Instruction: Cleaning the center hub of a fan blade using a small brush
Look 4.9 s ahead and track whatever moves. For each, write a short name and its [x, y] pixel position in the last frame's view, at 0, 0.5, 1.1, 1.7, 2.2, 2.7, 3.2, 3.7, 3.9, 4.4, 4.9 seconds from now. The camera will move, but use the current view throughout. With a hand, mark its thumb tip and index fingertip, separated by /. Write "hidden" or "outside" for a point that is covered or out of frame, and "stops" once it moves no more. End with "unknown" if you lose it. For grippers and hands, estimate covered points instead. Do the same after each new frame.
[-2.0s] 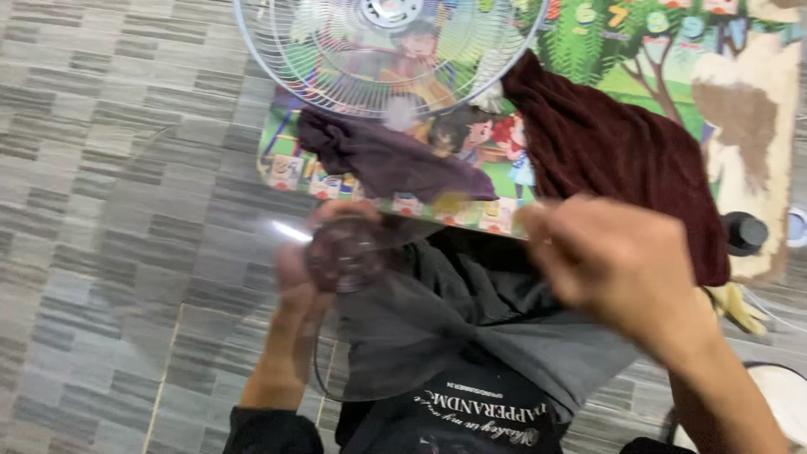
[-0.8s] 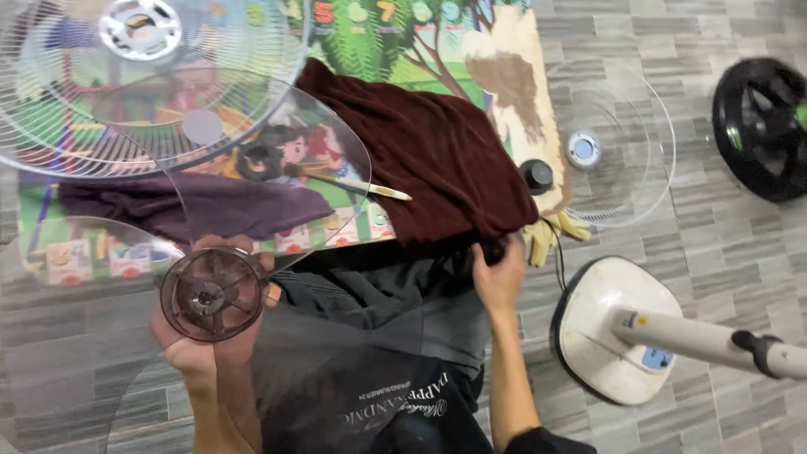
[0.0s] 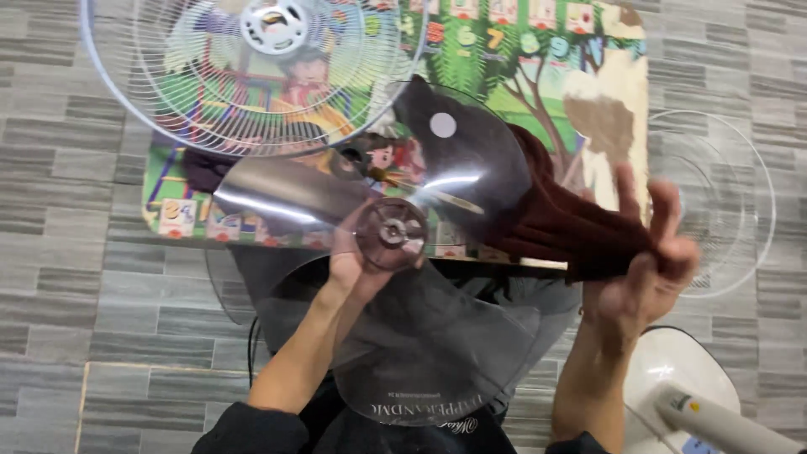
translucent gray fan blade: [391, 235] [400, 243] [395, 224] [390, 226] [399, 237] [407, 232] [413, 227] [415, 235] [418, 230] [420, 240] [409, 225]
maroon towel: [523, 195] [448, 140] [455, 143] [465, 129] [466, 140] [471, 144] [462, 133] [451, 138] [456, 136] [463, 143] [476, 148]
left hand: [369, 203]/[397, 202] [375, 199]/[408, 202] [381, 195]/[409, 193] [383, 189]/[395, 184] [374, 182]/[408, 194] [389, 185]/[419, 190] [409, 197]/[430, 194] [406, 192]/[437, 198] [404, 189]/[434, 196] [405, 195]/[438, 207] [415, 203]/[433, 198]
right hand: [642, 260]/[660, 251] [445, 244]/[433, 246] [434, 252]/[412, 229] [475, 212]/[470, 187] [455, 235]/[422, 211] [460, 239]/[424, 205] [459, 219]/[418, 198] [467, 234]/[433, 219] [459, 238]/[419, 213] [481, 243]/[454, 227] [444, 249]/[429, 221]

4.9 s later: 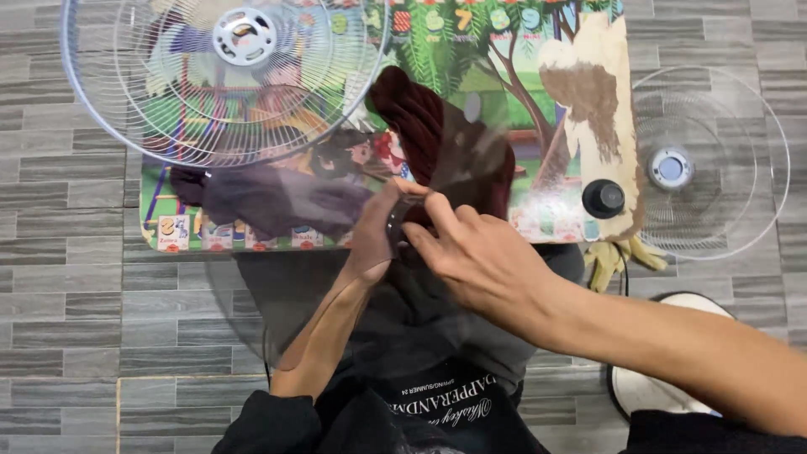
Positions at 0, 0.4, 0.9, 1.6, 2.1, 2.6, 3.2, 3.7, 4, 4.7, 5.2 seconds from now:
translucent gray fan blade: [406, 227] [409, 231] [408, 233] [402, 222] [410, 221] [407, 226] [360, 230] [208, 307] [261, 286] [298, 281] [296, 292]
maroon towel: [451, 149] [449, 149] [446, 146] [484, 159] [495, 167] [484, 158] [479, 166] [468, 118] [438, 144] stops
yellow and white toothbrush: [402, 178] [402, 178] [402, 178] [402, 178] [402, 178] [402, 178] [402, 178] [402, 178] [407, 157] [385, 308] [369, 317]
left hand: [410, 205]/[428, 197] [401, 194]/[435, 205] [395, 198]/[426, 198] [369, 223]/[393, 188] [383, 198]/[410, 180] [411, 248]/[390, 192] [328, 213]/[354, 184] [155, 295]/[182, 264] [213, 272]/[260, 237] [239, 270]/[282, 243] [236, 291]/[290, 266]
right hand: [440, 250]/[421, 224] [468, 272]/[412, 244] [461, 256]/[418, 238] [425, 270]/[392, 257] [459, 250]/[411, 241] [439, 266]/[401, 259] [480, 233]/[459, 229] [534, 71]/[528, 48] [441, 162]/[443, 155] [421, 319]/[415, 299] [395, 341]/[391, 323]

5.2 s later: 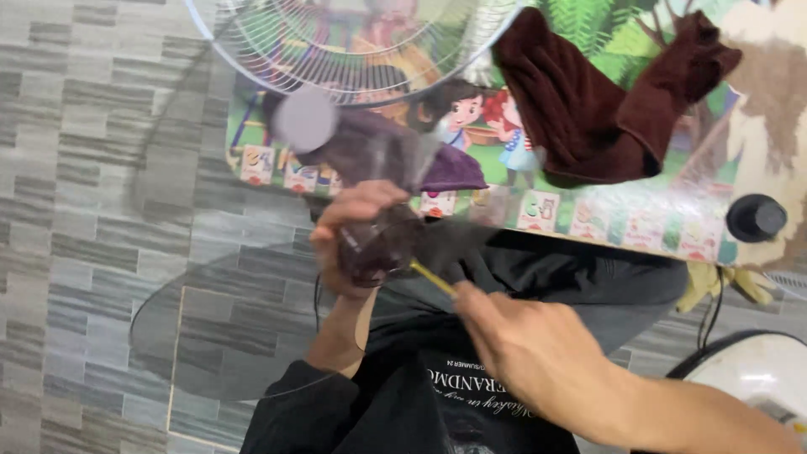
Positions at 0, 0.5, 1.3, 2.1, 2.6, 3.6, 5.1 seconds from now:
translucent gray fan blade: [378, 246] [369, 244] [392, 252] [416, 270] [418, 274] [416, 275] [424, 273]
yellow and white toothbrush: [454, 293] [463, 293] [476, 317] [485, 372] [482, 413] [469, 437] [501, 378]
left hand: [318, 232]/[377, 218] [307, 220]/[357, 208] [341, 237]/[394, 218] [369, 258]/[419, 231] [361, 271]/[425, 239] [412, 266]/[403, 250] [354, 274]/[414, 242]
right hand: [467, 318]/[468, 299] [464, 311]/[469, 290] [508, 334]/[500, 295] [539, 334]/[511, 288] [524, 333]/[515, 307] [515, 328]/[517, 305] [527, 349]/[517, 320]

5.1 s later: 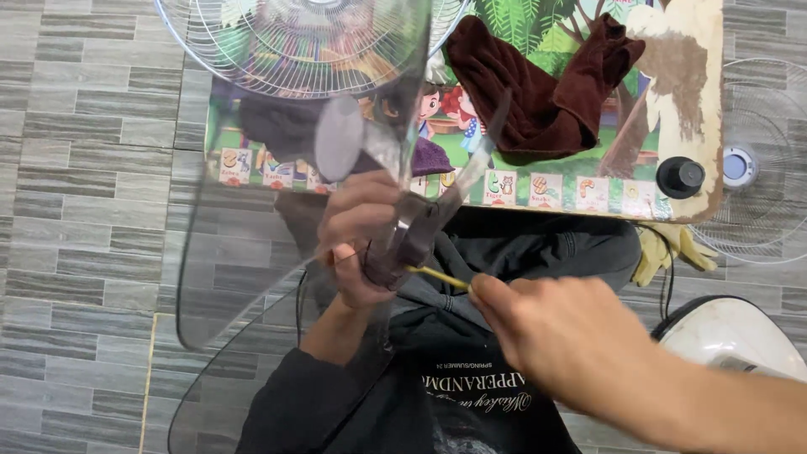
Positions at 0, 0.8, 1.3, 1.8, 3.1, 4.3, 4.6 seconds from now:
translucent gray fan blade: [401, 242] [384, 234] [388, 239] [371, 221] [363, 207] [377, 223] [392, 233]
yellow and white toothbrush: [465, 288] [471, 288] [433, 312] [452, 295] [461, 305] [479, 296] [452, 298]
left hand: [341, 246]/[390, 218] [326, 234]/[369, 210] [322, 236]/[371, 213] [312, 203]/[351, 179] [328, 186]/[351, 155] [334, 236]/[359, 196] [331, 226]/[385, 207]
right hand: [502, 319]/[490, 295] [500, 306]/[489, 274] [451, 322]/[453, 356] [466, 310]/[458, 338] [484, 332]/[475, 314] [502, 306]/[472, 306] [497, 335]/[465, 275]

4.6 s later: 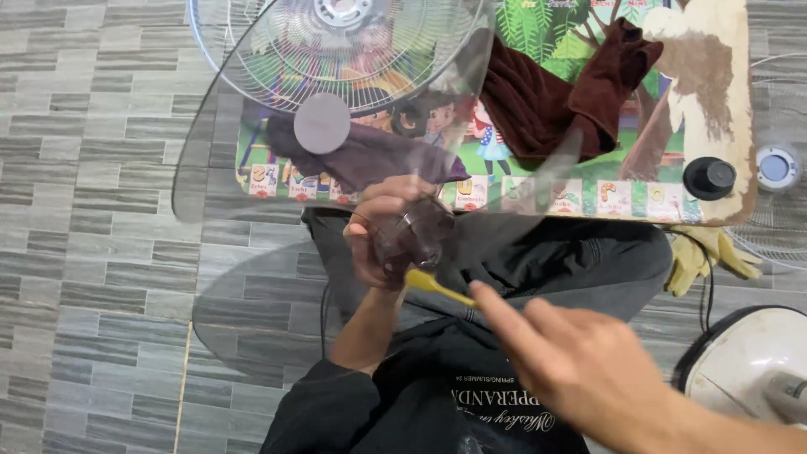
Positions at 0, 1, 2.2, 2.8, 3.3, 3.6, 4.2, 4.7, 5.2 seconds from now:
translucent gray fan blade: [411, 237] [424, 247] [392, 242] [413, 242] [421, 237] [412, 235] [416, 237] [411, 231] [398, 210]
yellow and white toothbrush: [472, 301] [472, 312] [450, 307] [442, 307] [459, 307] [477, 313] [443, 314] [457, 313] [525, 312]
left hand: [355, 230]/[404, 212] [369, 248]/[416, 228] [335, 249]/[376, 222] [362, 246]/[400, 221] [374, 242]/[414, 219] [355, 238]/[400, 215] [361, 245]/[404, 218] [363, 245]/[395, 216] [349, 193]/[388, 162]
right hand: [518, 340]/[483, 278] [511, 356]/[494, 306] [484, 342]/[465, 291] [485, 347]/[467, 293] [508, 351]/[485, 291] [517, 352]/[498, 293] [458, 329]/[448, 336] [467, 306]/[449, 334] [546, 324]/[503, 333]

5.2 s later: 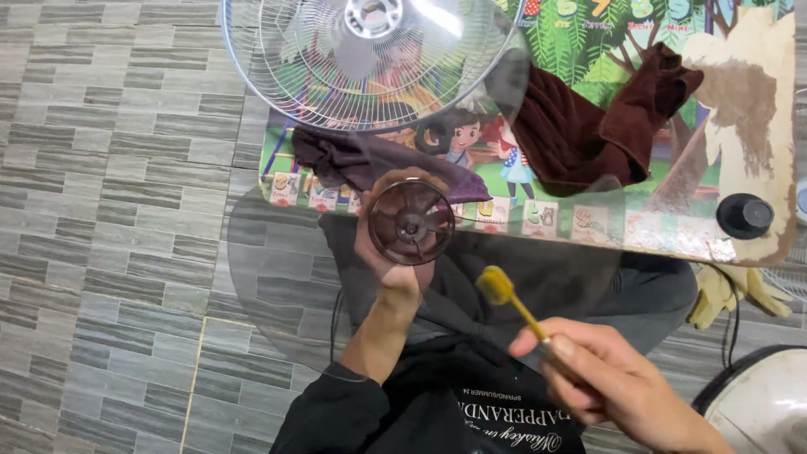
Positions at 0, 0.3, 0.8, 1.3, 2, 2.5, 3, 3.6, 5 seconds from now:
translucent gray fan blade: [411, 222] [417, 215] [448, 233] [464, 230] [461, 230] [441, 230] [483, 231] [543, 210] [535, 210]
yellow and white toothbrush: [537, 330] [529, 312] [499, 249] [493, 231] [505, 231] [691, 166] [705, 254] [643, 206] [675, 199]
left hand: [362, 203]/[402, 173] [373, 185]/[414, 167] [434, 215]/[456, 182] [437, 191]/[463, 187] [432, 205]/[464, 191] [402, 194]/[447, 186] [460, 183]/[494, 191] [514, 165]/[551, 170] [511, 166]/[538, 165]
right hand: [558, 344]/[513, 351] [555, 339]/[530, 306] [573, 248]/[512, 213] [555, 238]/[527, 191] [541, 255]/[553, 237] [705, 175]/[717, 186] [722, 257]/[725, 263] [647, 215]/[647, 222] [674, 211]/[671, 232]

